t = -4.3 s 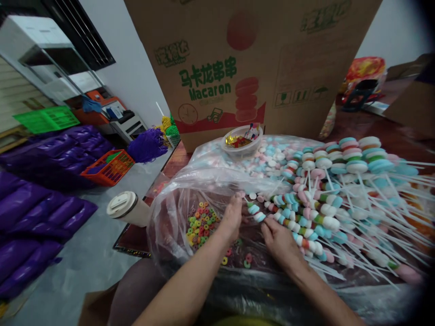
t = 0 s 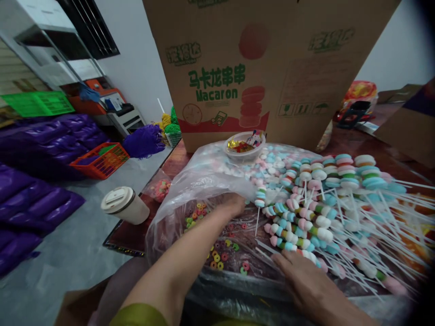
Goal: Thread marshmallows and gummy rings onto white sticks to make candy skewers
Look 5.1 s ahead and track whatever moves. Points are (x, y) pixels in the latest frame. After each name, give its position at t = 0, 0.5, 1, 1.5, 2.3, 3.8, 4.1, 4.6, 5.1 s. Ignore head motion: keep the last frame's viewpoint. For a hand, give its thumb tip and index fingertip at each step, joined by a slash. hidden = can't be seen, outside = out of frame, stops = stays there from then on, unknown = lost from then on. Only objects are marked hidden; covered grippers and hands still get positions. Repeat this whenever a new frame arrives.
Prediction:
white stick with blue, pink and white candies: (266, 249) (249, 244) (240, 250) (243, 258) (231, 246) (255, 271) (251, 267) (239, 255) (247, 264)
blue marshmallow: hidden (236, 233) (231, 242) (225, 239) (220, 239) (261, 276) (255, 271) (243, 256) (251, 266)
pink marshmallow: hidden (215, 234) (230, 251) hidden hidden (256, 271) (251, 267) (239, 254) (247, 264)
right hand: (288, 271)/(272, 263) (235, 232)/(228, 234) (235, 251)/(228, 237) (237, 258)/(225, 245) (247, 266)/(232, 246) (269, 285)/(266, 294) (272, 290)/(262, 287) (257, 278)/(249, 274) (260, 276)/(257, 284)

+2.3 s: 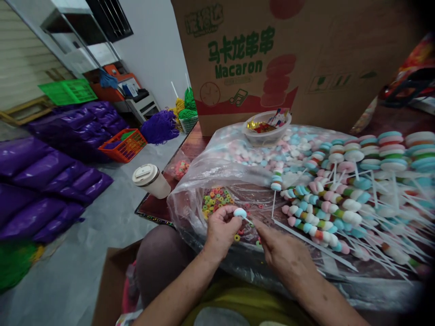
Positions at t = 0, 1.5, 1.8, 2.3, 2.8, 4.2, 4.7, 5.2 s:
white stick with blue, pink and white candies: (249, 221) (273, 245) (269, 241) (257, 230) (264, 239) (247, 161) (250, 194) (291, 223)
blue marshmallow: (240, 213) (278, 249) (273, 245) (261, 231) (268, 241) (249, 161) (255, 195) (296, 227)
pink marshmallow: hidden (273, 245) (269, 241) (257, 229) (264, 239) hidden hidden (292, 224)
left hand: (243, 218)/(241, 212) (245, 226)/(248, 224) (252, 228)/(253, 225) (244, 223)/(243, 220) (242, 232)/(241, 233) (227, 147)/(226, 146) (251, 191)/(250, 184) (238, 202)/(241, 199)
right hand: (266, 239)/(250, 222) (286, 257)/(282, 265) (289, 262)/(279, 259) (275, 250)/(266, 247) (277, 249)/(273, 256) (252, 164)/(249, 171) (261, 196)/(252, 196) (297, 232)/(300, 244)

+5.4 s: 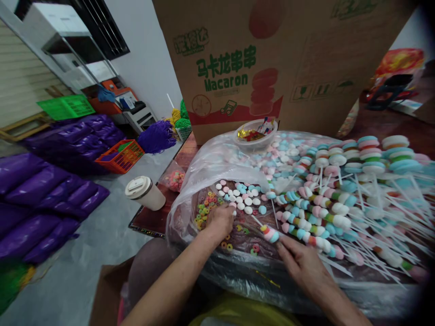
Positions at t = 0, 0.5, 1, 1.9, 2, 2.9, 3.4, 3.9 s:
white stick with blue, pink and white candies: (269, 234) (243, 205) (244, 208) (258, 237) (260, 238) (263, 283) (254, 283) (261, 283)
blue marshmallow: (274, 237) (261, 224) (247, 211) (261, 241) (263, 242) (271, 286) (269, 286) (268, 286)
pink marshmallow: (270, 235) hidden hidden hidden hidden (266, 281) hidden hidden
white marshmallow pair: hidden (225, 211) (239, 218) (246, 251) (242, 248) (243, 261) (239, 261) (250, 268)
left hand: (235, 218)/(238, 214) (225, 211)/(225, 206) (243, 219)/(241, 212) (254, 259)/(248, 241) (248, 256)/(242, 237) (241, 269)/(248, 257) (239, 268)/(242, 252) (248, 273)/(254, 262)
right hand: (278, 247)/(279, 257) (246, 210)/(245, 209) (244, 215)/(244, 220) (260, 253)/(259, 257) (265, 259)/(267, 272) (287, 315)/(284, 318) unknown

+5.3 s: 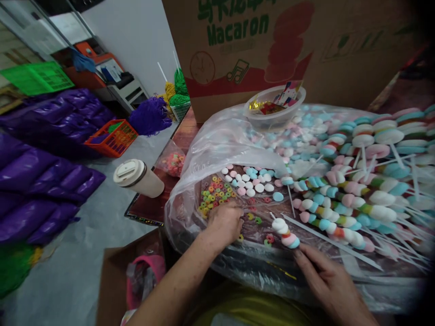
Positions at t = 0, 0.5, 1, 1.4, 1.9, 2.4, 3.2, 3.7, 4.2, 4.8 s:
white stick with blue, pink and white candies: (287, 235) (281, 238) (272, 241) (309, 251) (294, 245) (267, 242) (264, 228) (245, 184) (258, 198) (284, 222)
blue marshmallow: (294, 243) (289, 247) (280, 247) (320, 262) (308, 253) (276, 248) (268, 233) (249, 186) (264, 205) (295, 232)
pink marshmallow: (290, 239) (285, 243) (275, 244) (315, 258) (303, 250) (271, 244) hidden hidden hidden (290, 228)
white marshmallow pair: (280, 226) (276, 231) (262, 233) (302, 242) (287, 237) (257, 235) (260, 222) (241, 180) (251, 193) (277, 214)
left hand: (241, 220)/(240, 223) (242, 217)/(244, 216) (256, 231)/(257, 226) (244, 221)/(248, 217) (263, 220)/(258, 220) (243, 226)/(240, 226) (253, 210)/(264, 219) (242, 192)/(244, 192) (241, 208)/(240, 204) (256, 214)/(251, 205)
right hand: (294, 255)/(287, 247) (294, 258)/(287, 262) (290, 264)/(278, 260) (321, 277)/(309, 275) (319, 268)/(307, 272) (288, 265)/(279, 267) (273, 242)/(264, 242) (252, 193)/(251, 195) (257, 209)/(250, 209) (289, 244)/(276, 231)

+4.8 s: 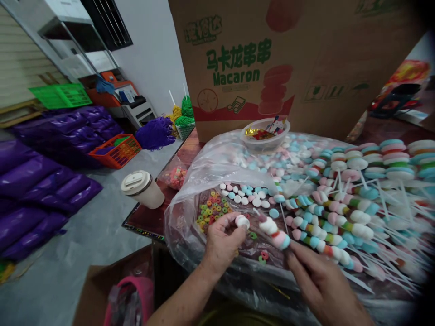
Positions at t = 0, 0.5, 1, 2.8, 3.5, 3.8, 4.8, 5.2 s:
white stick with blue, pink and white candies: (275, 235) (269, 245) (259, 238) hidden (285, 187) stops
white stick with white marshmallows and green ring: hidden hidden hidden hidden (284, 216) (253, 227) (251, 228) (249, 228)
blue marshmallow: (284, 243) (278, 252) (265, 243) hidden hidden hidden hidden hidden
pink marshmallow: (279, 239) (273, 249) (262, 241) hidden hidden hidden hidden hidden
white marshmallow pair: (268, 226) (262, 239) (254, 233) hidden hidden hidden hidden hidden
white marshmallow pair: hidden hidden hidden hidden (238, 212) (243, 221) (242, 221) (239, 220)
left hand: (249, 225)/(246, 217) (247, 235)/(248, 220) (245, 234)/(250, 220) (236, 204)/(237, 204) (236, 213)/(234, 209) (242, 220)/(241, 214) (244, 222)/(244, 216) (241, 224)/(239, 214)
right hand: (278, 254)/(268, 242) (291, 267)/(281, 265) (278, 257)/(268, 257) unknown

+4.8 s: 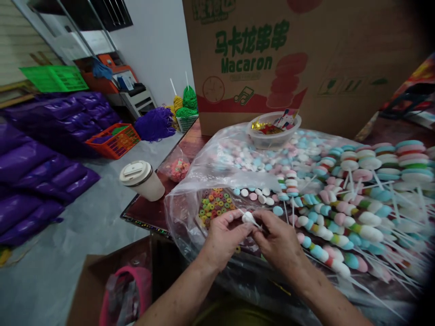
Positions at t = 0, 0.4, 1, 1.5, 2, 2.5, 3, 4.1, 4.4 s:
white stick with white marshmallows and green ring: (257, 225) (254, 226) (249, 225) (262, 225) (249, 242) (249, 241) (257, 232) (262, 191) (272, 203)
white marshmallow pair: (248, 218) (243, 217) (248, 224) (264, 226) (251, 244) (250, 243) (259, 234) (263, 192) (273, 205)
green gummy ring: hidden hidden hidden hidden (230, 223) (229, 224) (253, 228) (266, 206) (270, 199)
left hand: (251, 220)/(250, 213) (247, 222)/(244, 211) (242, 226)/(246, 218) (231, 215)/(230, 204) (231, 227)/(235, 224) (233, 230)/(233, 229) (228, 215)/(230, 217) (256, 197)/(257, 200) (248, 203)/(250, 200)
right hand: (252, 226)/(245, 218) (273, 245)/(255, 224) (271, 244)/(256, 232) (270, 239)/(261, 236) (268, 259)/(252, 254) (268, 260)/(252, 258) (267, 244)/(261, 251) (267, 199)/(265, 203) (266, 212)/(263, 210)

